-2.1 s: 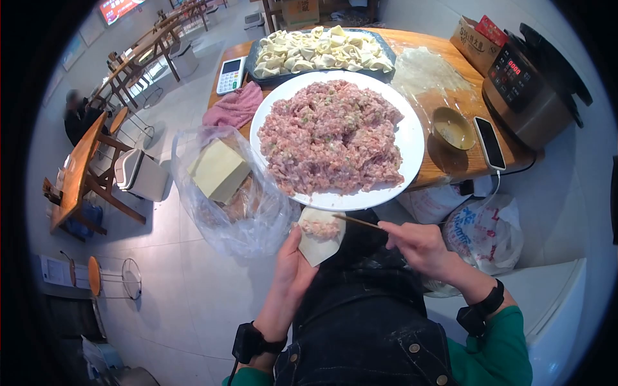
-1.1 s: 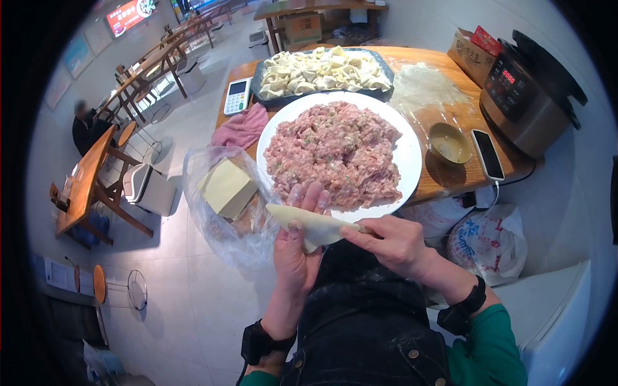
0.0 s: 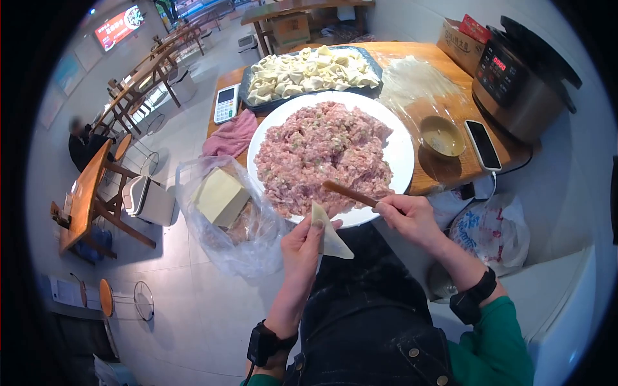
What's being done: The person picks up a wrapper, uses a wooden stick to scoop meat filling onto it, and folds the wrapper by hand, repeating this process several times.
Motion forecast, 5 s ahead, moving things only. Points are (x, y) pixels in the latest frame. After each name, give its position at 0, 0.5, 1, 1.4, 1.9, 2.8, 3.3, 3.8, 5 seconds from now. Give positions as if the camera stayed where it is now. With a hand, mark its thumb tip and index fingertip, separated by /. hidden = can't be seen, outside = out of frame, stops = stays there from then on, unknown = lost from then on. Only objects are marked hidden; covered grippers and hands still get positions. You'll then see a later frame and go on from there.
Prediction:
flat wooden stick: (351, 194) (374, 218) (325, 223) (330, 78) (366, 175) (355, 205) (357, 208) (358, 239) (343, 229)
pale square wonton wrapper: (329, 236) (327, 226) (330, 213) hidden hidden hidden hidden hidden hidden
pale square wonton wrapper: hidden hidden hidden (219, 188) (222, 189) (312, 266) (325, 250) (317, 256) (305, 238)
left hand: (319, 219)/(324, 208) (303, 220)/(310, 203) (322, 224)/(325, 203) (223, 204)/(223, 195) (213, 195)/(212, 189) (290, 262)/(304, 251) (303, 239)/(319, 230) (291, 248)/(308, 237) (269, 232)/(293, 223)
right hand: (378, 208)/(375, 210) (347, 222)/(342, 213) (337, 208)/(345, 203) (336, 106)/(336, 101) (391, 197)/(381, 180) (395, 219)/(378, 206) (389, 225)/(370, 209) (399, 254)/(380, 241) (362, 239)/(340, 216)

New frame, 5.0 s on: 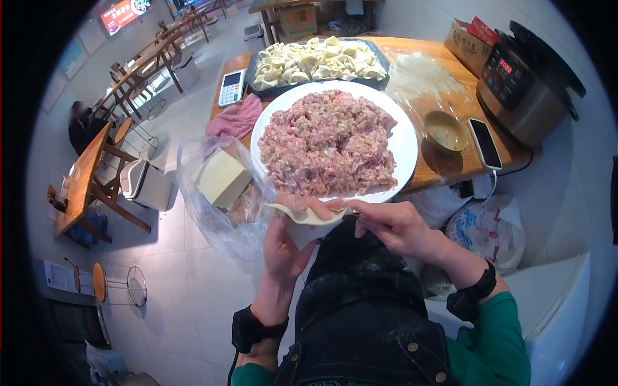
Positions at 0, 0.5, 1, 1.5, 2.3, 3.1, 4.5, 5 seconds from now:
flat wooden stick: (348, 212) (365, 211) (454, 141) (354, 196) (335, 221) (346, 103) (377, 184) (372, 186)
pale square wonton wrapper: (310, 218) (308, 209) (314, 207) (339, 219) (337, 213) hidden hidden hidden
pale square wonton wrapper: hidden hidden hidden hidden hidden (223, 167) (316, 247) (337, 239)
left hand: (273, 210)/(299, 201) (275, 216)/(295, 179) (293, 197)/(299, 185) (331, 200)/(335, 191) (332, 209)/(333, 199) (224, 185)/(224, 181) (298, 245)/(306, 232) (316, 230)/(332, 223)
right hand: (366, 223)/(346, 198) (368, 220)/(348, 207) (467, 156)/(464, 149) (392, 197)/(390, 201) (351, 208)/(345, 192) (367, 129)/(359, 115) (413, 201)/(398, 187) (410, 199)/(394, 186)

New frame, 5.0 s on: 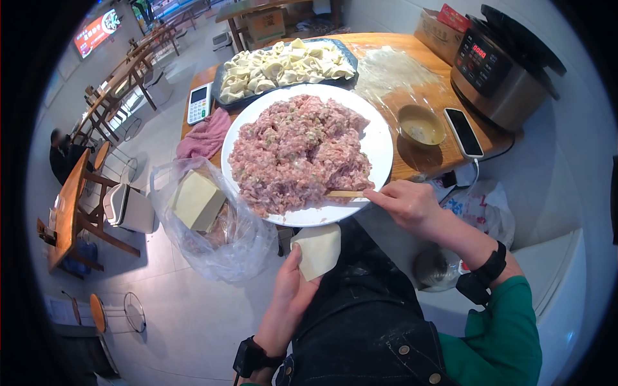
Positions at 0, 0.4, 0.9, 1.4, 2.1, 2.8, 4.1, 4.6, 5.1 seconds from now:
flat wooden stick: (347, 194) (338, 218) (337, 248) (338, 183) (327, 204) (355, 205) (345, 185) (331, 154) (317, 125)
pale square wonton wrapper: (318, 250) (320, 246) (307, 254) (299, 223) (277, 218) (282, 212) (309, 221) (306, 198) hidden
left hand: (295, 244)/(311, 234) (295, 235)/(314, 222) (278, 252)/(299, 235) (269, 226)/(287, 208) (247, 210)/(263, 180) (259, 207)/(261, 191) (284, 217)/(286, 199) (289, 219)/(291, 196) (200, 208)/(199, 204)
right hand: (388, 203)/(370, 192) (381, 230)/(358, 215) (380, 253)/(362, 243) (381, 195)/(362, 182) (345, 217)/(319, 206) (393, 205)/(382, 196) (327, 219)/(323, 205) (319, 184)/(327, 179) (341, 150)/(332, 131)

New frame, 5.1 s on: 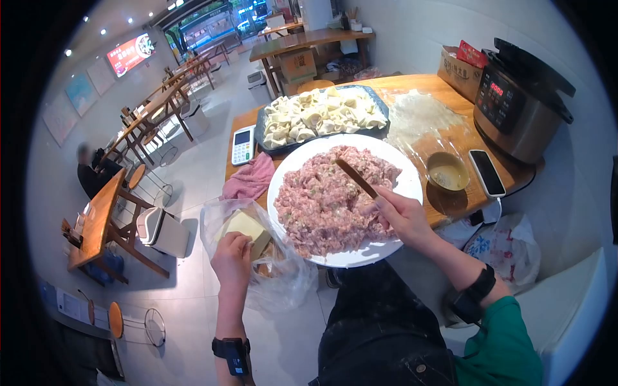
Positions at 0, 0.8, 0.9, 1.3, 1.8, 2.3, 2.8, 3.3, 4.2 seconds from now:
flat wooden stick: (357, 179) (394, 245) (395, 242) (396, 238) (392, 234) (378, 282) (391, 270) (420, 234) (368, 250)
pale square wonton wrapper: (243, 229) (220, 229) (237, 244) (335, 296) (359, 284) (350, 281) (337, 277) (330, 267) (351, 268)
left hand: (248, 245)/(247, 241) (199, 234)/(207, 221) (212, 249)/(222, 233) (313, 296)/(324, 283) (342, 277)/(355, 270) unknown
right hand: (378, 203)/(370, 185) (429, 259)/(416, 246) (433, 256)/(418, 244) (433, 252)/(417, 239) (425, 246)/(407, 233) (415, 288)/(401, 280) (393, 275)/(372, 270) (439, 237)/(432, 230) (372, 284)/(377, 269)

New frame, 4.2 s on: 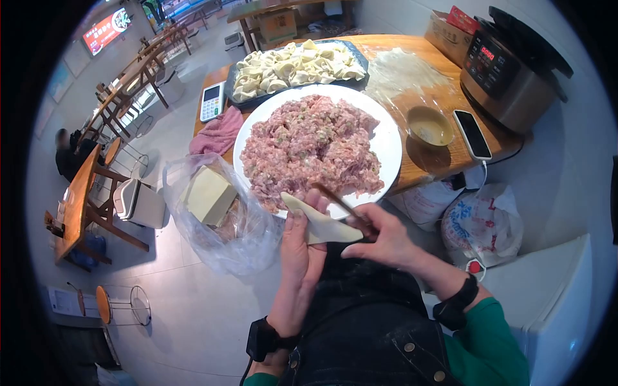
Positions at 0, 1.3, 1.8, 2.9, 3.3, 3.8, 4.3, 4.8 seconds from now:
flat wooden stick: (339, 203) (323, 116) (378, 173) (385, 191) (377, 185) (346, 236) (336, 225) (347, 222)
pale square wonton wrapper: hidden (207, 184) (209, 187) (324, 255) (340, 241) (336, 244) (312, 233) (301, 222)
left hand: (298, 212)/(300, 196) (214, 200)/(212, 194) (212, 190)/(209, 187) (302, 248)/(315, 239) (320, 234)/(335, 226) (309, 235)/(326, 225) (272, 228)/(294, 203) (283, 222)/(288, 191)
right hand: (344, 242)/(350, 225) (346, 139)/(337, 130) (401, 191)/(389, 178) (422, 207)/(404, 191) (415, 201)/(396, 185) (392, 251)/(370, 238) (368, 238)/(346, 220) (360, 232)/(337, 224)

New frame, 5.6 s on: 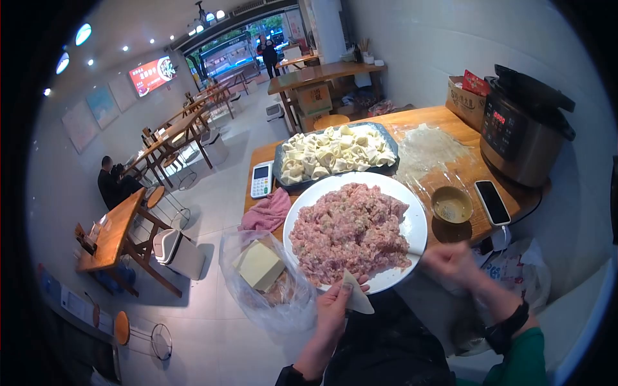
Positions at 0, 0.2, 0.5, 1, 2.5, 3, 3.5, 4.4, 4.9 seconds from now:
flat wooden stick: (413, 254) (379, 265) (374, 268) (345, 303) (413, 265) (414, 261) (397, 281) (378, 305) (370, 291)
pale square wonton wrapper: hidden hidden hidden hidden (313, 302) (360, 322) (376, 307) (365, 314) (349, 302)
left hand: (348, 283)/(356, 277) (355, 285)/(360, 277) (338, 283)/(341, 268) (354, 294)/(356, 280) (284, 301)/(299, 287) (345, 316)/(359, 310) (359, 298)/(373, 291) (347, 306)/(362, 297) (322, 291)/(343, 287)
right hand: (428, 257)/(426, 259) (400, 274)/(399, 279) (368, 307)/(372, 291) (371, 286)/(363, 279) (445, 276)/(433, 266) (447, 268)/(433, 258) (428, 289)/(415, 277) (416, 315)/(398, 307) (396, 303)/(377, 290)

